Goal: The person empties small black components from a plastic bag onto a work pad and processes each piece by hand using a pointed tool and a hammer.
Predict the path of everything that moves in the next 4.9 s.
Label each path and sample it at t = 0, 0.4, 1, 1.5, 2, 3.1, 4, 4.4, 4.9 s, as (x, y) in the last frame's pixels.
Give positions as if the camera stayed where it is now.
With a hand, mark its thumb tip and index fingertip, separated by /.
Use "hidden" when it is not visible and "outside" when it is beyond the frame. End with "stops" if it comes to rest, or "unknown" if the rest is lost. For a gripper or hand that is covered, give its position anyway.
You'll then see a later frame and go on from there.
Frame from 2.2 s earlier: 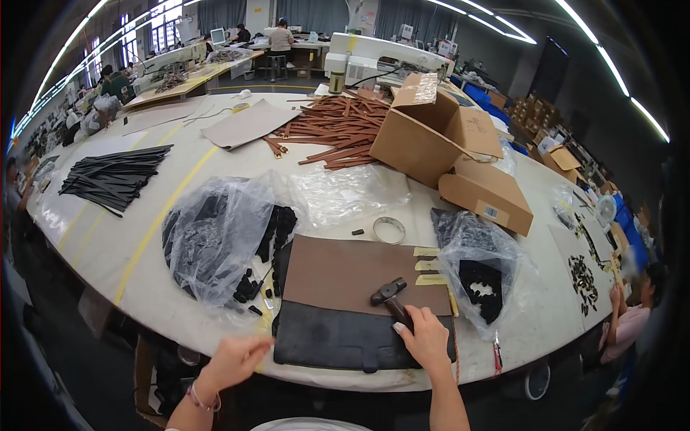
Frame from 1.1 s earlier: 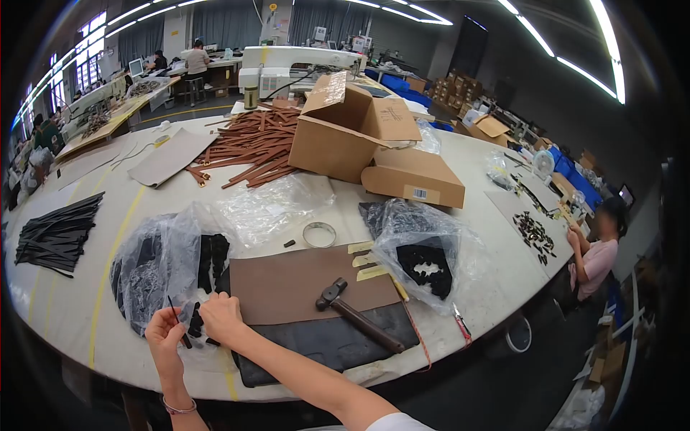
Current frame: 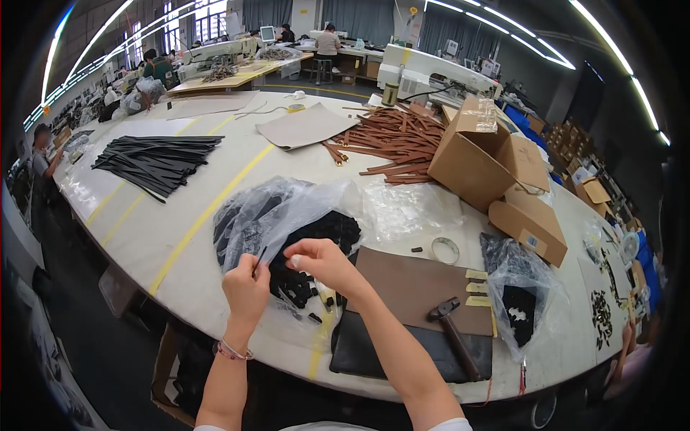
pointed metal awl: hidden hidden hidden hidden (386, 286) (474, 318) (532, 241) (527, 253) (436, 263)
thin black stick: (258, 262) (253, 265) (258, 261) (257, 260) (267, 295) (484, 322) hidden hidden hidden
small clear plastic bag of black pieces: (520, 296) (520, 296) (520, 296) (520, 296) (520, 296) (520, 296) (537, 289) (532, 290) (519, 293)
left hand: (269, 260)/(258, 265) (265, 264)/(257, 272) (270, 259)/(263, 267) (270, 259)/(263, 267) (288, 289)/(280, 291) (476, 345)/(480, 316) (534, 249)/(524, 249) (530, 259)/(519, 258) (439, 271)/(427, 277)
right hand: (294, 261)/(279, 247) (316, 291)/(315, 273) (279, 286)/(279, 246) (270, 278)/(276, 245) (399, 298)/(391, 267) (479, 328)/(477, 326) (546, 302)/(545, 300) (514, 274)/(530, 265) (532, 284)/(536, 278)

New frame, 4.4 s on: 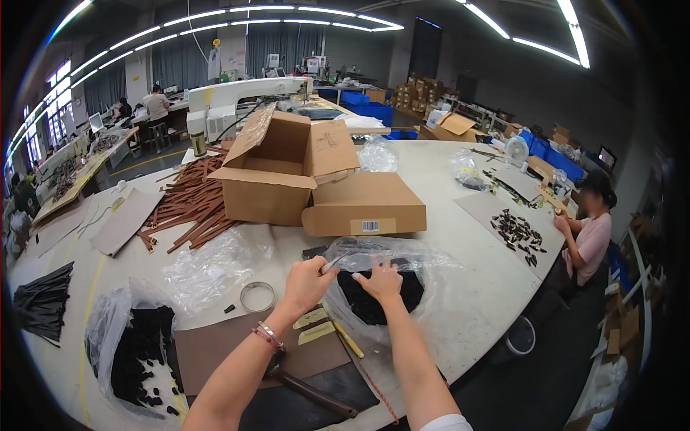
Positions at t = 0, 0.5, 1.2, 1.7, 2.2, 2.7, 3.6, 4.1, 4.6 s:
pointed metal awl: (330, 264) (230, 325) (209, 333) (200, 335) (200, 336) (206, 341) (173, 370) (163, 408) (190, 427)
handful of small black loops: hidden (388, 286) (261, 352) (220, 356) (233, 367) stops
left hand: (336, 269)/(323, 274) (235, 333)/(230, 341) (213, 335)/(219, 336) (204, 339)/(213, 337) (205, 339)/(212, 338) (210, 342)/(214, 339) (175, 371)/(181, 368) (169, 406)/(177, 404) (202, 427)/(211, 426)
right hand: (356, 276)/(375, 254) (386, 274)/(389, 265) (252, 359)/(248, 350) (215, 369)/(217, 358) (379, 294)/(396, 283) (381, 294)/(380, 288) (224, 379)/(219, 361) (255, 400)/(240, 390) outside/(214, 421)

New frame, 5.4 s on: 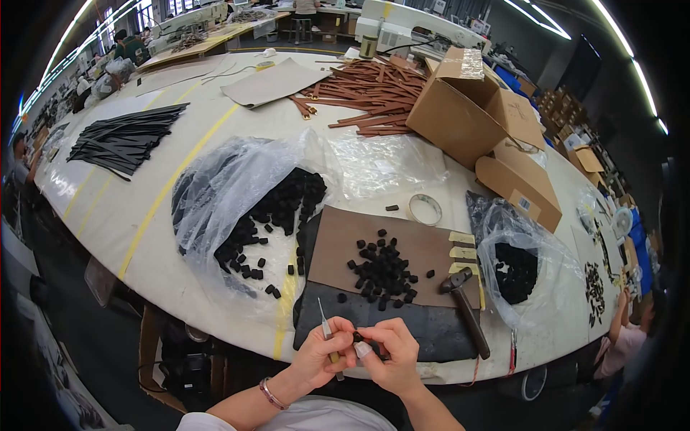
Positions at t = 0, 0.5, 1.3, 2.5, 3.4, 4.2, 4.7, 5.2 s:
pointed metal awl: (328, 333) (326, 335) (319, 338) (320, 335) (324, 337) (323, 338) (327, 346) (329, 349)
left hand: (344, 335)/(349, 331) (344, 334)/(349, 335) (340, 336)/(346, 335) (347, 340)/(349, 334) (339, 332)/(353, 330) (341, 333)/(351, 329) (350, 347)/(357, 338) (362, 355)/(363, 342)
right hand: (359, 346)/(361, 329) (359, 348)/(361, 333) (358, 344)/(356, 332) (360, 352)/(358, 334) (369, 347)/(365, 336) (369, 349)/(364, 335) (366, 348)/(372, 344) (368, 350)/(375, 352)

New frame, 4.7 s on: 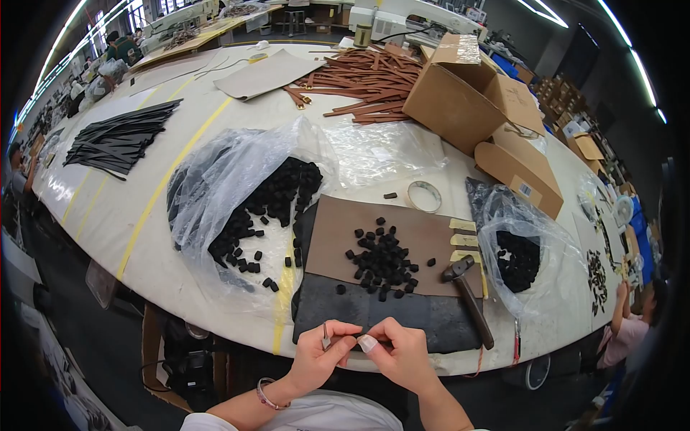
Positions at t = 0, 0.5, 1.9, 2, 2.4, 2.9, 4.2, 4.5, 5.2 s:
pointed metal awl: (326, 339) (328, 343) (327, 363) (327, 363) (331, 370) (329, 367) (328, 372) (321, 370) (322, 355)
small black loop: (359, 336) (363, 341) (348, 351) (347, 351) (347, 352) (345, 356) (342, 355) (342, 355) (330, 346)
left hand: (350, 340)/(357, 331) (362, 348)/(363, 335) (355, 354)/(353, 346) (353, 356)/(354, 348) (357, 356)/(354, 347) (359, 365)/(353, 350) (358, 364)/(351, 351) (353, 363)/(347, 356) (331, 345)/(329, 337)
right hand: (366, 342)/(372, 337) (368, 343)/(375, 345) (362, 351)/(364, 356) (362, 352)/(363, 356) (366, 351)/(365, 354) (362, 356)/(365, 356) (360, 353)/(360, 362) (360, 356)/(359, 357) (346, 348)/(346, 342)

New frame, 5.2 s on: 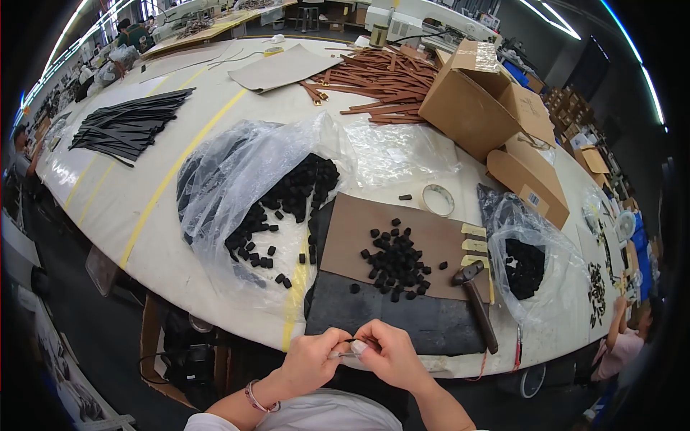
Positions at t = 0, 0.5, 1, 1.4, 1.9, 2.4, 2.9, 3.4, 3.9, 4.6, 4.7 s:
hammer with dark wooden handle: (478, 305) (478, 305) (478, 305) (479, 297) (409, 338) (414, 337) (432, 338) (419, 340) (480, 314) (480, 328) (480, 328)
pointed metal awl: (336, 354) (344, 319) (346, 317) (345, 318) (349, 317) (347, 317) (309, 305) (346, 314) (321, 283) (339, 319) (336, 318)
small black loop: (355, 346) (367, 313) (373, 312) (374, 317) (378, 316) (363, 314) (380, 317) (380, 317) (382, 324) (385, 335) (387, 333)
left hand: (345, 345)/(344, 336) (337, 328)/(340, 320) (332, 326)/(341, 319) (330, 327)/(339, 320) (333, 327)/(343, 320) (331, 330)/(338, 322) (302, 313)/(306, 304) (343, 321)/(343, 308) (325, 282)/(322, 271) (363, 324)/(369, 317) (362, 323)/(368, 316)
right hand: (361, 348)/(361, 341) (368, 313)/(376, 311) (370, 311)/(376, 307) (466, 306)/(486, 292) (407, 358)/(407, 323) (408, 358)/(414, 328) (419, 360)/(421, 325) (418, 360)/(418, 330) (455, 321)/(463, 293) (370, 331)/(378, 321) (372, 334)/(381, 326)

